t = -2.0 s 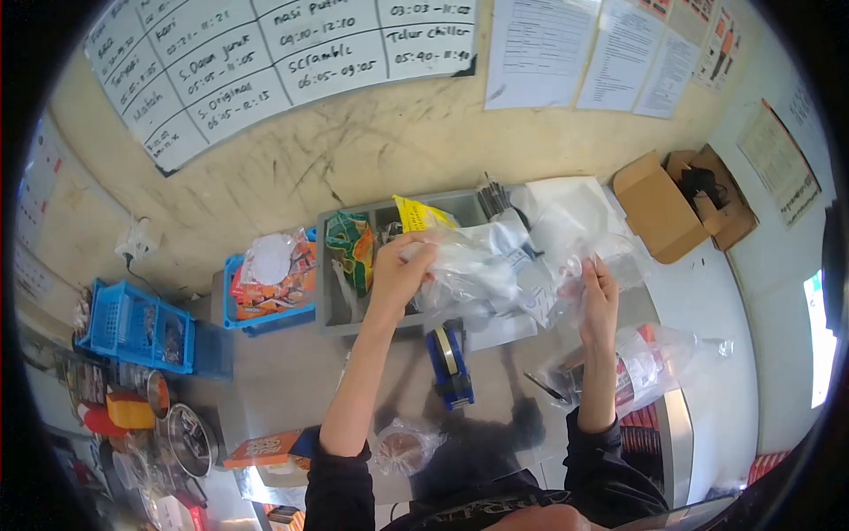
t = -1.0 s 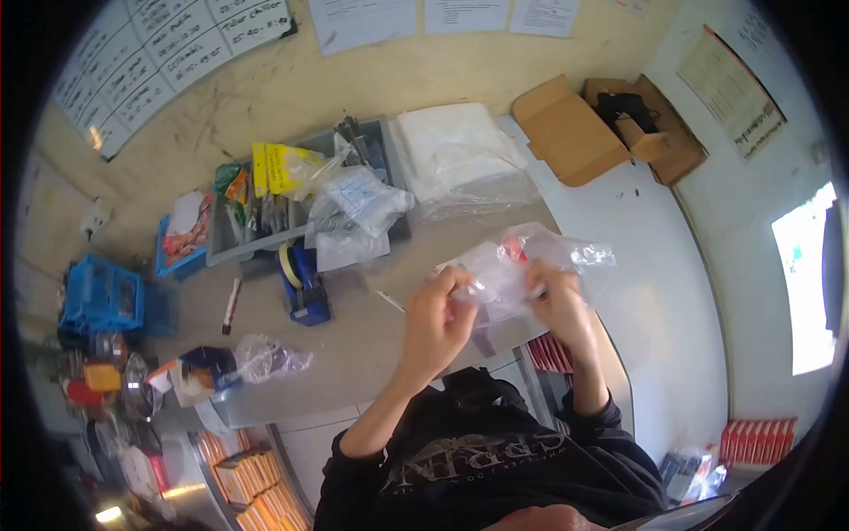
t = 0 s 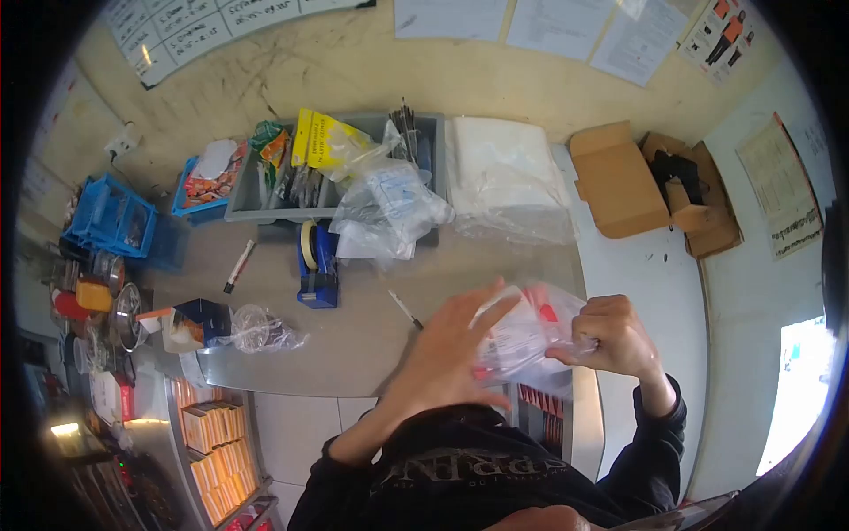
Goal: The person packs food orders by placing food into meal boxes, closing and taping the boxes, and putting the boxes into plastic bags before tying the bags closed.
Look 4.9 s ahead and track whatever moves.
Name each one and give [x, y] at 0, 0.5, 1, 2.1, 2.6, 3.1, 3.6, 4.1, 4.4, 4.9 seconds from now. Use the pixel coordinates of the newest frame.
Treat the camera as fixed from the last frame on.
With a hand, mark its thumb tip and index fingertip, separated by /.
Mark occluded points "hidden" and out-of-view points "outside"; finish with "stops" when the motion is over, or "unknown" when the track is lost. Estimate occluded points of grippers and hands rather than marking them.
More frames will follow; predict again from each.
red meal box with white label: [520, 332] [514, 330] [528, 350] [356, 373] [344, 345] [335, 346] [350, 340] [349, 346] stops
clear plastic bag of the red box: [533, 332] [531, 330] [528, 346] [337, 391] [305, 333] [294, 330] [326, 332] [330, 337] stops
thin white cable tie: hidden hidden hidden hidden hidden [231, 162] [344, 351] [344, 354] [332, 371] [342, 352]
left hand: [526, 373]/[536, 321] [565, 368]/[581, 325] [567, 371]/[575, 358] [361, 371]/[343, 351] [348, 362]/[347, 353] [337, 361]/[337, 356] [338, 355]/[334, 354] [338, 353]/[335, 354] [334, 354]/[325, 343] [334, 353]/[335, 345]
right hand: [554, 372]/[560, 353] [562, 350]/[586, 337] [571, 367]/[570, 322] [354, 369]/[367, 353] [263, 168]/[267, 168] [234, 164]/[237, 159] [354, 354]/[356, 347] [355, 366]/[358, 359] [342, 379]/[348, 377] [355, 352]/[355, 351]

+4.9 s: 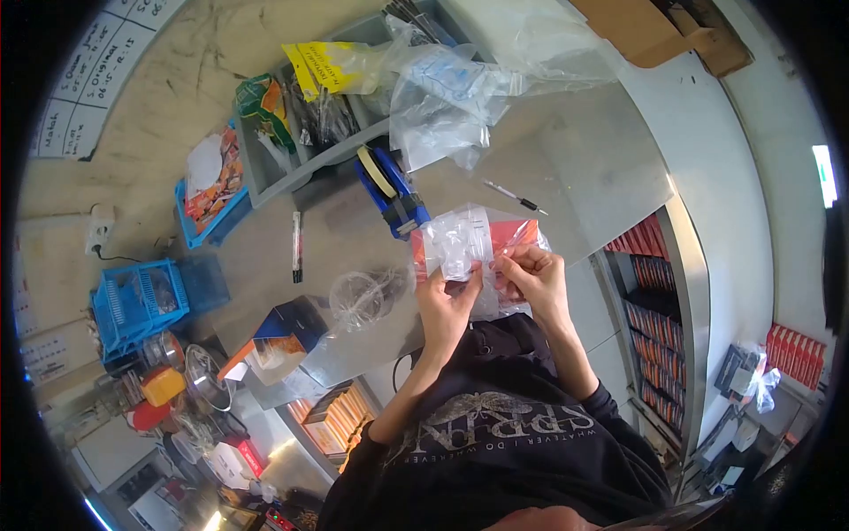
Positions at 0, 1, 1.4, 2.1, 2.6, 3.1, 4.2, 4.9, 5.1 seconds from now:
red meal box with white label: [478, 262] [477, 264] [527, 275] hidden hidden hidden hidden hidden hidden
clear plastic bag of the red box: [474, 255] [476, 264] [532, 273] hidden hidden hidden hidden hidden hidden
orange Mang Katsu meal box: [277, 345] [277, 345] [277, 345] [277, 345] [277, 345] [277, 345] [240, 304] [264, 318] [261, 322]
white order receipt: [302, 388] [302, 388] [302, 388] [302, 388] [301, 384] [286, 366] stops
black and clear pen: [515, 198] [515, 198] [515, 198] [515, 198] [363, 387] [297, 367] [268, 338] [305, 282] [305, 282]
left hand: [480, 274]/[475, 264] [470, 285]/[456, 272] [503, 330]/[473, 292] [383, 377]/[363, 377] [292, 381]/[274, 375] [292, 382]/[259, 354] [268, 362]/[242, 358] [265, 328]/[256, 293] [248, 328]/[251, 290]
right hand: [504, 260]/[500, 260] [571, 305]/[560, 302] [576, 288]/[574, 279] [623, 215]/[633, 193] [364, 384]/[367, 372] [290, 367]/[295, 371] [257, 341]/[252, 332] [283, 297]/[284, 291] [277, 292]/[277, 289]

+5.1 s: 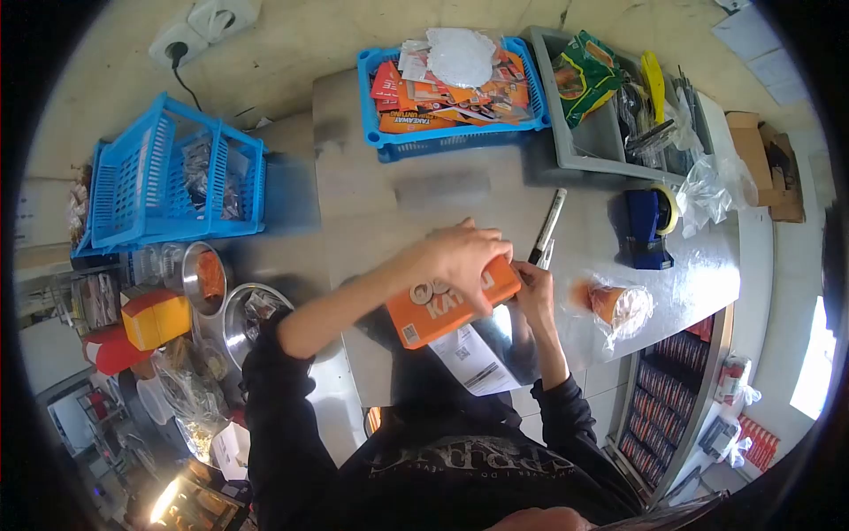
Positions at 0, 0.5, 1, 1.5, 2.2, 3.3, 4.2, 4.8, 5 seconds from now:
orange Mang Katsu meal box: [452, 295] [423, 300] [446, 292] [470, 291] [450, 282] stops
clear plastic bag of the orange box: hidden hidden hidden hidden [730, 185] [754, 266] [566, 517] [533, 509] [562, 509]
left hand: [481, 304]/[504, 255] [432, 347]/[385, 317] [425, 333]/[417, 315] [437, 337]/[449, 285] [664, 250]/[668, 227] [754, 255]/[745, 255] outside/[562, 518] [572, 510]/[556, 507] [528, 529]/outside
right hand: [514, 267]/[507, 262] [430, 278]/[427, 241] [422, 345]/[418, 326] [510, 327]/[469, 294] [733, 179]/[730, 173] [748, 302]/[746, 296] [621, 462]/[596, 456] [551, 509]/[550, 498] [581, 497]/[580, 491]

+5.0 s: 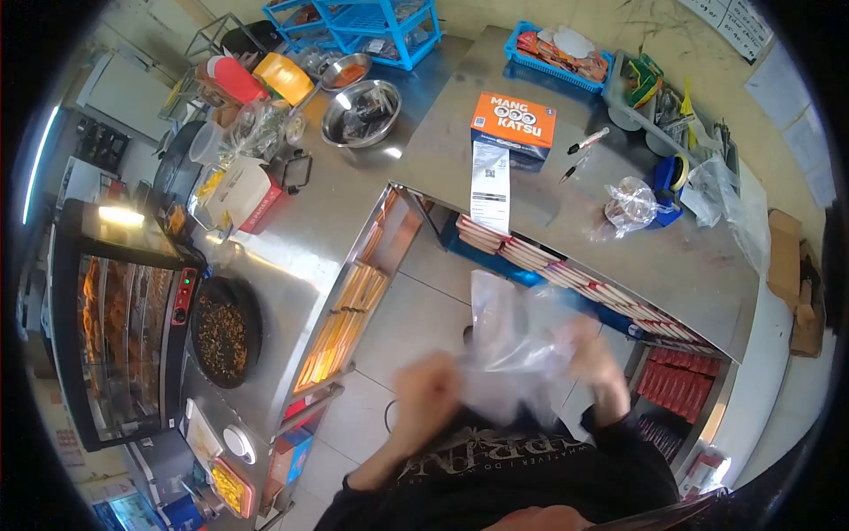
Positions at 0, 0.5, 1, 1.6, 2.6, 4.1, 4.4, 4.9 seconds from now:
orange Mang Katsu meal box: [512, 126] [512, 126] [512, 126] [512, 126] [527, 180] [598, 306] [630, 349] [610, 174]
white order receipt: [491, 189] [491, 189] [491, 189] [494, 168] [510, 194] [602, 326] [647, 372] [610, 163]
clear plastic bag of the orange box: [517, 345] [427, 254] [456, 327] [416, 224] [417, 229] [565, 181] [613, 190] [564, 167]
left hand: [453, 376]/[445, 374] [355, 331]/[336, 316] [397, 306]/[403, 307] [493, 180]/[491, 182] [436, 223]/[428, 195] [508, 339]/[510, 313] [590, 239]/[590, 215] [548, 311]/[570, 294]
right hand: [550, 337]/[552, 320] [495, 226]/[475, 204] [497, 186]/[521, 176] [491, 130]/[507, 104] [522, 160]/[536, 158] [648, 293]/[622, 275] [673, 335]/[639, 257] [660, 184]/[635, 161]

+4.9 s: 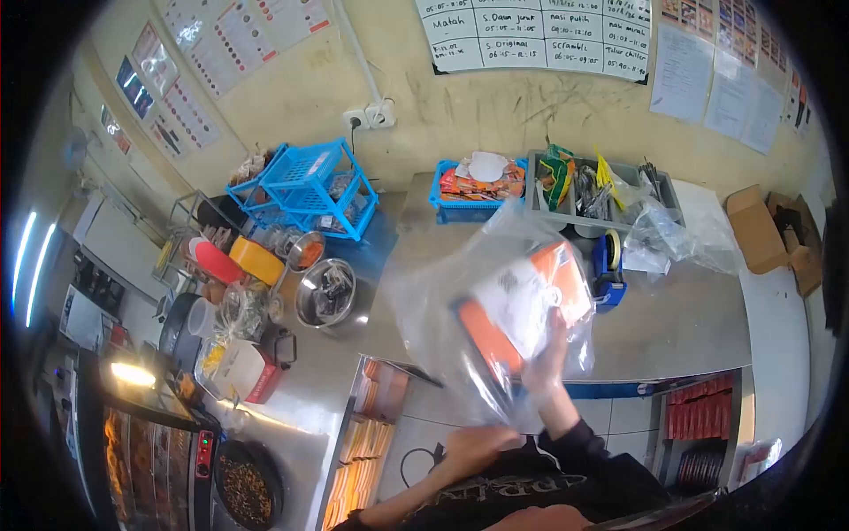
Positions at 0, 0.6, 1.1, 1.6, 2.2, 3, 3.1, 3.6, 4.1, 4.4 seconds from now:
orange Mang Katsu meal box: [525, 308] [490, 371] [467, 302] [478, 300] stops
white order receipt: [519, 303] [490, 385] [462, 298] [472, 296] stops
clear plastic bag of the orange box: [491, 312] [509, 367] [469, 318] [467, 270] [472, 274] [472, 274] [472, 274] [472, 274] [472, 274] [462, 276]
clear plastic packet with blue print: [662, 231] [662, 231] [662, 231] [662, 231] [659, 200] [664, 228] stops
thin clear plastic glove: hidden hidden hidden hidden [643, 130] [641, 206] [643, 217] [661, 250] [675, 249] [419, 249]
left hand: [498, 441]/[512, 423] [478, 331]/[475, 339] [445, 349]/[422, 333] [391, 245]/[382, 244] [559, 191]/[548, 149] [629, 193]/[619, 188] [629, 185]/[616, 174] [660, 238]/[656, 234] [621, 245]/[618, 214] [427, 265]/[387, 230]
right hand: [559, 310]/[535, 296] [505, 338]/[484, 338] [478, 339]/[475, 316] [626, 186]/[623, 175] [648, 137]/[648, 148] [664, 217]/[663, 220] [661, 220]/[662, 224] [661, 255]/[670, 260] [735, 242]/[738, 232] [633, 245]/[645, 230]

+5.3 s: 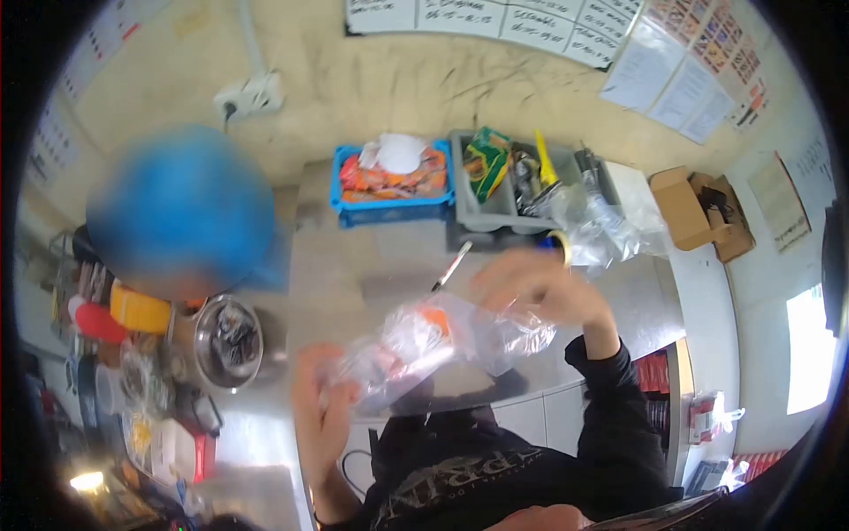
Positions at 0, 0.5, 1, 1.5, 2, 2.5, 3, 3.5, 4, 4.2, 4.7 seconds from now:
orange Mang Katsu meal box: [415, 339] [415, 339] [415, 339] [415, 339] [415, 339] [415, 339] [415, 339] [416, 448] [377, 323] [377, 333] [410, 360]
white order receipt: [413, 335] [413, 335] [413, 335] [413, 335] [413, 335] [413, 335] [413, 335] [387, 334] [361, 332] [377, 338] [413, 349]
clear plastic bag of the orange box: [402, 348] [433, 327] [446, 305] [413, 337] [396, 346] [409, 344] [442, 371] [448, 330] [381, 330] [381, 331] [408, 345]
thin clear plastic glove: [338, 374] [332, 369] [325, 364] [319, 359] [335, 384] hidden hidden hidden hidden hidden hidden
thin black wrapped straw: hidden hidden [587, 135] [598, 127] hidden hidden hidden hidden hidden hidden [441, 356]
left hand: [344, 385]/[333, 356] [342, 322]/[318, 305] [356, 314]/[337, 300] [334, 365]/[311, 346] [355, 398]/[302, 345] [401, 411]/[382, 376] [418, 393]/[404, 353] [430, 384]/[441, 366] [416, 383]/[383, 363] [392, 350]/[367, 331] [414, 356]/[406, 354]
right hand: [509, 289]/[496, 284] [540, 188]/[538, 178] [590, 123]/[594, 127] [596, 117]/[595, 115] [425, 362]/[402, 359] [458, 371]/[431, 334] [448, 400]/[446, 351] [400, 491]/[353, 446] [373, 330]/[382, 318] [370, 343]/[380, 327] [471, 166]/[471, 166]

